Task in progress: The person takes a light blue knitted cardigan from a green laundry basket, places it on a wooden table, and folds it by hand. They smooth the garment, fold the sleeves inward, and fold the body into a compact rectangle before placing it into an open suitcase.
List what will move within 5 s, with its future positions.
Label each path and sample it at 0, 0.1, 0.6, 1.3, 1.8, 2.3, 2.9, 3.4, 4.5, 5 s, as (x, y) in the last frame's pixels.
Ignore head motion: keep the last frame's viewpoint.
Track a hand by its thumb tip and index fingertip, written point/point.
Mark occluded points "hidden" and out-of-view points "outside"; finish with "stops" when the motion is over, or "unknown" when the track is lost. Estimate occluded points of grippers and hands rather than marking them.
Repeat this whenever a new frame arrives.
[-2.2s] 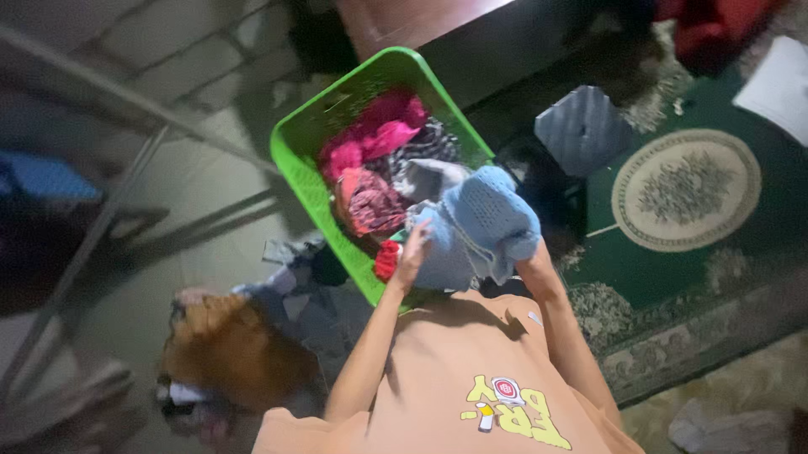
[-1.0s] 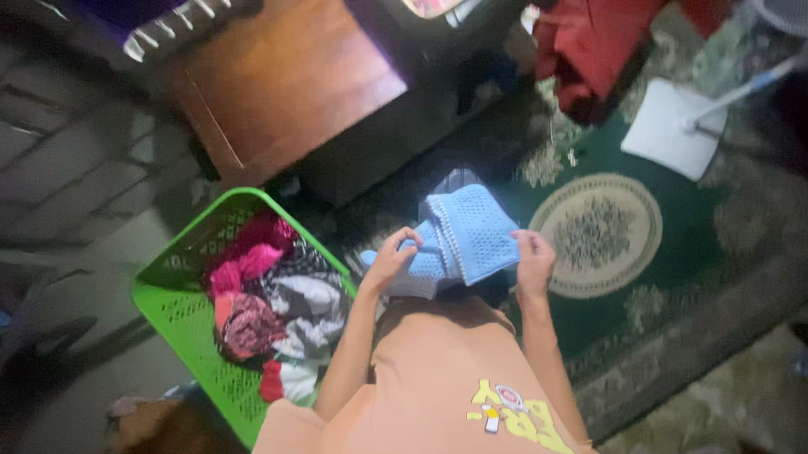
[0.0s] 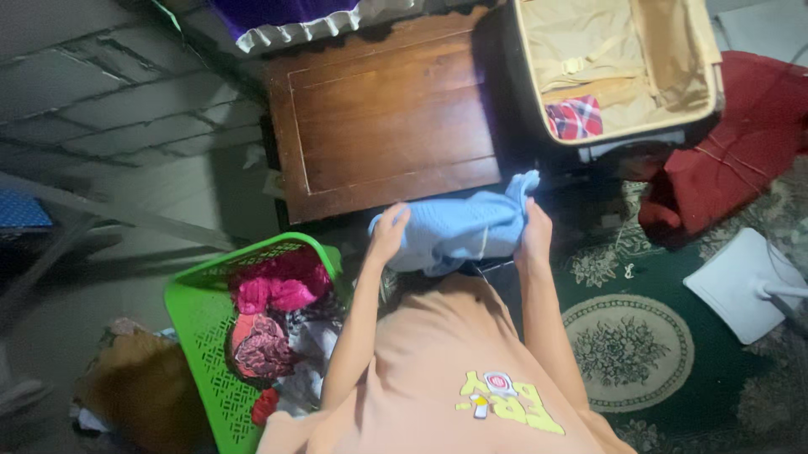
light blue knitted cardigan: (457, 227) (469, 218) (467, 168) (478, 118) (447, 108) (431, 115) (427, 134) (437, 134) (428, 126) (435, 125)
left hand: (408, 211)/(406, 205) (412, 199)/(417, 195) (368, 154)/(379, 158) (399, 101)/(412, 101) (372, 136)/(376, 140) (411, 131)/(411, 130) (319, 88)/(324, 102) (351, 143)/(344, 144) (429, 161)/(429, 158) (439, 170)/(439, 166)
right hand: (531, 199)/(514, 198) (536, 186)/(520, 184) (549, 160)/(547, 155) (572, 98)/(557, 94) (549, 154)/(540, 149) (476, 184)/(495, 170) (522, 175)/(521, 184) (538, 119)/(551, 105) (457, 156)/(452, 150) (452, 162)/(452, 157)

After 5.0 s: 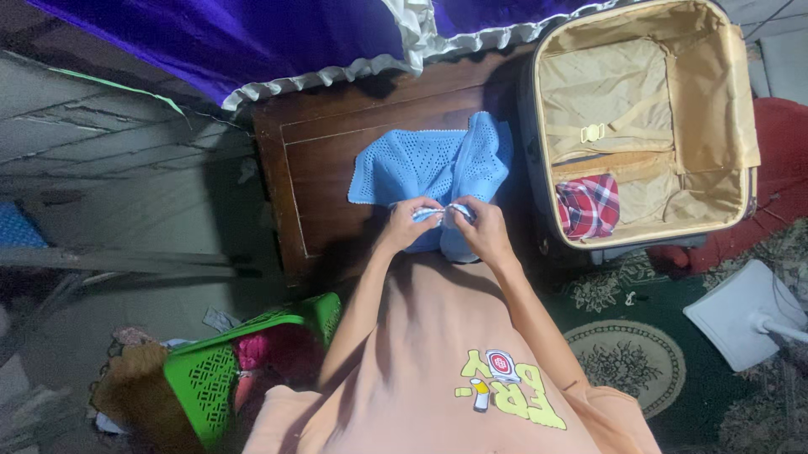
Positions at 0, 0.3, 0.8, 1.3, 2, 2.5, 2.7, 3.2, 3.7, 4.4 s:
light blue knitted cardigan: (436, 170) (437, 172) (439, 170) (445, 182) (472, 187) (455, 181) (466, 168) (415, 156) (412, 153) (409, 165)
left hand: (439, 217)/(439, 210) (444, 215)/(442, 211) (446, 230)/(445, 226) (458, 226)/(462, 219) (330, 188)/(327, 189) (407, 208)/(408, 198) (363, 155)/(362, 131) (339, 197)/(372, 174) (366, 192)/(403, 176) (434, 219)/(422, 188)
right hand: (453, 213)/(453, 206) (457, 211)/(457, 206) (458, 233)/(458, 223) (487, 221)/(479, 227) (622, 190)/(635, 172) (594, 197)/(596, 180) (617, 182)/(614, 156) (552, 220)/(535, 218) (443, 212)/(462, 180) (481, 202)/(471, 208)

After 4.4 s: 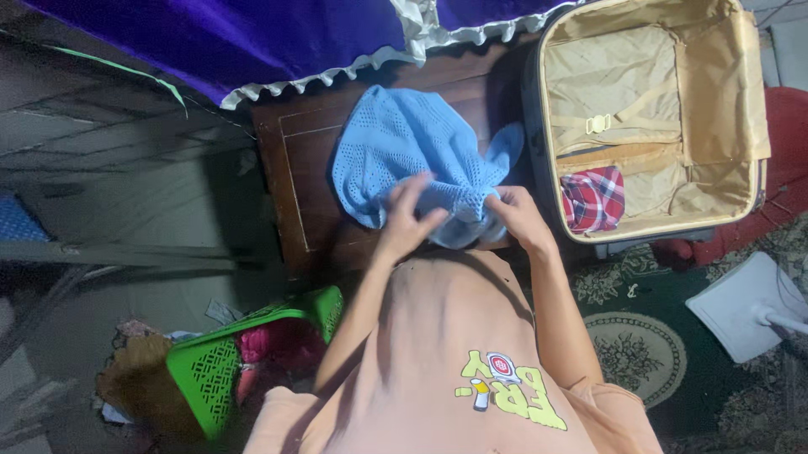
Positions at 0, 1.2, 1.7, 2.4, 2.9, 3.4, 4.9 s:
light blue knitted cardigan: (414, 159) (429, 174) (421, 184) (460, 176) (475, 182) (520, 209) (514, 214)
left hand: (439, 213)/(426, 182) (461, 211)/(458, 193) (472, 221)/(469, 221) (503, 223)/(499, 229) (555, 221)/(552, 226) (615, 233)/(599, 218) (581, 229)/(574, 224)
right hand: (486, 196)/(477, 203) (500, 224)/(498, 209) (480, 259)/(488, 242) (528, 258)/(531, 250) (569, 243)/(580, 225) (676, 232)/(671, 233) (665, 244)/(671, 243)

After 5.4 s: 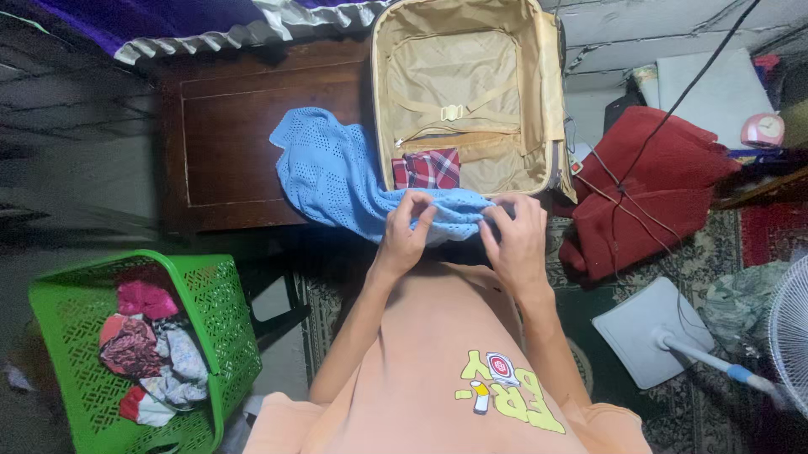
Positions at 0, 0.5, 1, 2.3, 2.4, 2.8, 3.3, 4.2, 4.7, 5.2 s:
light blue knitted cardigan: (353, 183) (352, 186) (351, 189) (351, 188) (351, 188) (355, 187) (352, 189) (352, 189) (354, 181) (329, 155)
left hand: (430, 208)/(428, 203) (440, 213)/(435, 205) (455, 222)/(450, 216) (448, 225)/(452, 213) (446, 222)/(451, 212) (451, 228)/(449, 224) (446, 221)/(445, 224) (459, 248)/(462, 232) (465, 221)/(461, 212) (397, 176)/(396, 172)
right hand: (480, 224)/(484, 211) (481, 238)/(476, 226) (472, 249)/(476, 232) (472, 242)/(480, 229) (473, 243)/(479, 231) (498, 236)/(500, 232) (486, 247)/(493, 246) (489, 228)/(491, 231) (495, 213)/(493, 214) (413, 206)/(419, 199)

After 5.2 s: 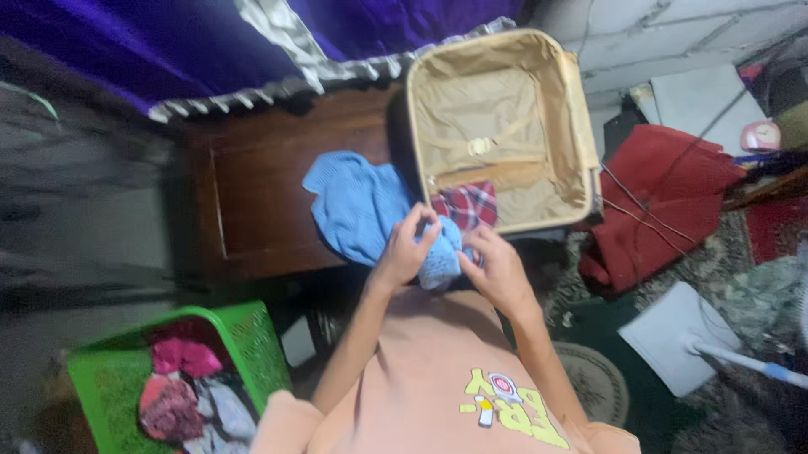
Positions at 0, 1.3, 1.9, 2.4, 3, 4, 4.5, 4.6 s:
light blue knitted cardigan: (372, 212) (368, 187) (364, 183) (347, 146) (358, 164) (348, 163) (346, 162) (342, 160)
left hand: (438, 227)/(436, 223) (397, 207)/(397, 195) (394, 201)/(388, 187) (367, 157)/(344, 123) (365, 209)/(360, 184) (344, 200)/(344, 178) (329, 191)/(335, 175) (323, 186)/(329, 163)
right hand: (456, 255)/(461, 247) (413, 235)/(415, 216) (405, 220)/(411, 203) (388, 154)/(396, 141) (384, 203)/(389, 190) (366, 190)/(370, 171) (379, 176)/(374, 164) (378, 177)/(371, 165)

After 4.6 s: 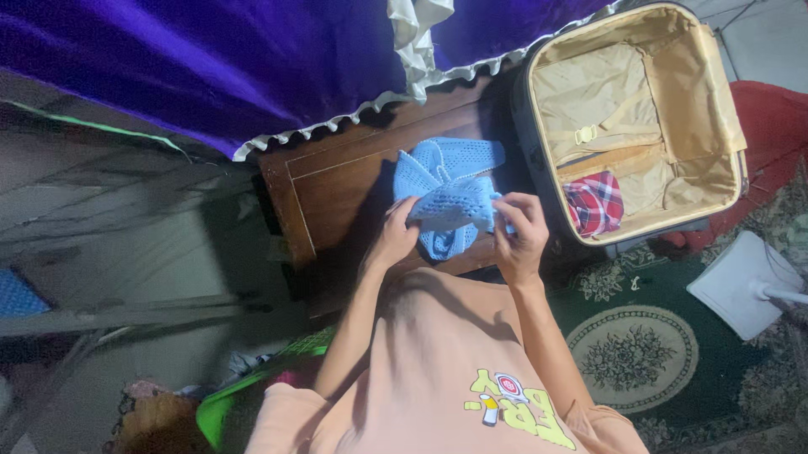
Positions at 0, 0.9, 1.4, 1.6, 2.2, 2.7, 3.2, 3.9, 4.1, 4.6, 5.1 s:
light blue knitted cardigan: (446, 194) (447, 198) (446, 199) (449, 201) (450, 200) (447, 204) (451, 203) (453, 205) stops
left hand: (419, 218)/(423, 195) (440, 221)/(438, 213) (435, 222)/(437, 216) (430, 213)/(433, 199) (443, 225)/(453, 220) (446, 233)/(448, 234) (449, 248)/(454, 241) (454, 242)/(451, 236) (454, 240)/(452, 232) (460, 250)/(459, 221) (468, 252)/(462, 229)
right hand: (494, 212)/(492, 203) (484, 239)/(479, 233) (480, 236)/(479, 224) (493, 226)/(493, 223) (495, 229)/(492, 235) (468, 246)/(471, 239) (488, 236)/(489, 235) (480, 253)/(486, 241) (467, 264)/(473, 244) (493, 241)/(492, 237) (520, 239)/(513, 241)

